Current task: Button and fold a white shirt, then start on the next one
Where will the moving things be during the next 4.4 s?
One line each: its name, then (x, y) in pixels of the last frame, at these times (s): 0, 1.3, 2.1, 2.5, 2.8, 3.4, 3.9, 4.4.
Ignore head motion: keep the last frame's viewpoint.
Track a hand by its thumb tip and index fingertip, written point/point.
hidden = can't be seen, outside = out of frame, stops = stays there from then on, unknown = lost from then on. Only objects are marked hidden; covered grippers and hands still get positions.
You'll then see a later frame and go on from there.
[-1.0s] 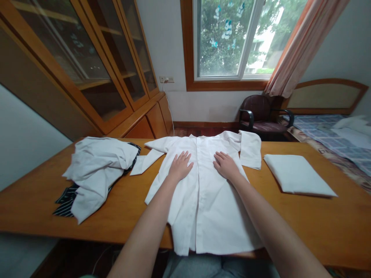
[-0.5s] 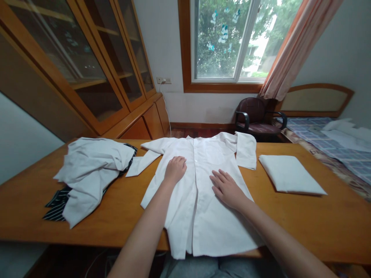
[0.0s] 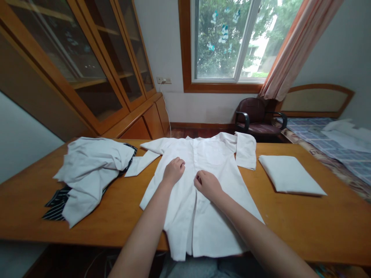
left hand: (182, 165)/(185, 165) (189, 171)/(191, 173) (190, 172)/(192, 174) (190, 175)/(193, 176) (193, 179)/(195, 179) (195, 182)/(196, 183) (194, 181)/(196, 182) (195, 175)/(194, 179)
right hand: (196, 179)/(197, 181) (194, 185)/(195, 186) (197, 187)/(200, 190) (205, 183)/(205, 182) (205, 181)/(204, 183) (205, 177)/(204, 180) stops

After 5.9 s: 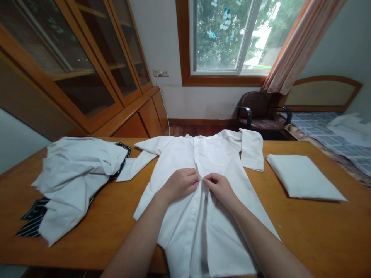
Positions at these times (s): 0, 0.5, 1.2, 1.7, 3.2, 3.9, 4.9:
left hand: (197, 181)/(197, 185) (197, 184)/(197, 186) (196, 186)/(199, 187) (196, 184)/(199, 181) (199, 182)/(191, 177) (199, 181)/(192, 178) (201, 182)/(195, 180)

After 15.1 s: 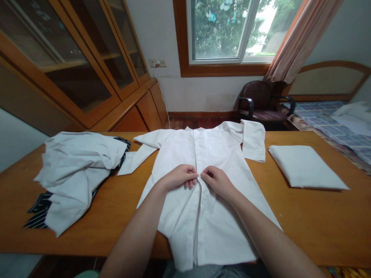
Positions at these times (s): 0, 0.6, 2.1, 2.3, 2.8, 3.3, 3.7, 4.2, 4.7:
white button-up shirt: (201, 181) (200, 180) (200, 180) (200, 179) (200, 178) (200, 178) (200, 178) (200, 165) (201, 166)
left hand: (200, 176)/(196, 179) (200, 175)/(197, 177) (187, 161)/(189, 156) (187, 161)/(189, 155) (190, 164)/(189, 154) (190, 165)/(187, 154) (185, 182)/(187, 170) (184, 171)/(185, 160) (182, 169)/(184, 162)
right hand: (202, 175)/(203, 178) (202, 175)/(202, 178) (202, 179)/(202, 166) (208, 175)/(208, 163) (230, 180)/(230, 167) (235, 185)/(237, 172) (215, 187)/(213, 172) (209, 173)/(208, 161) (210, 186)/(203, 182)

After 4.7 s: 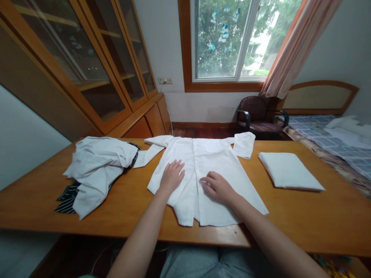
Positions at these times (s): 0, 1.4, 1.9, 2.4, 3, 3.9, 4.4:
left hand: (183, 171)/(185, 165) (193, 188)/(195, 188) (197, 185)/(195, 187) (201, 187)/(201, 188) (198, 187)/(199, 188) (199, 187)/(199, 189) (200, 187)/(197, 191)
right hand: (206, 184)/(201, 181) (209, 193)/(206, 191) (210, 188)/(208, 186) (208, 186)/(208, 184) (206, 190)/(204, 189) (206, 184)/(204, 187) (207, 185)/(204, 187)

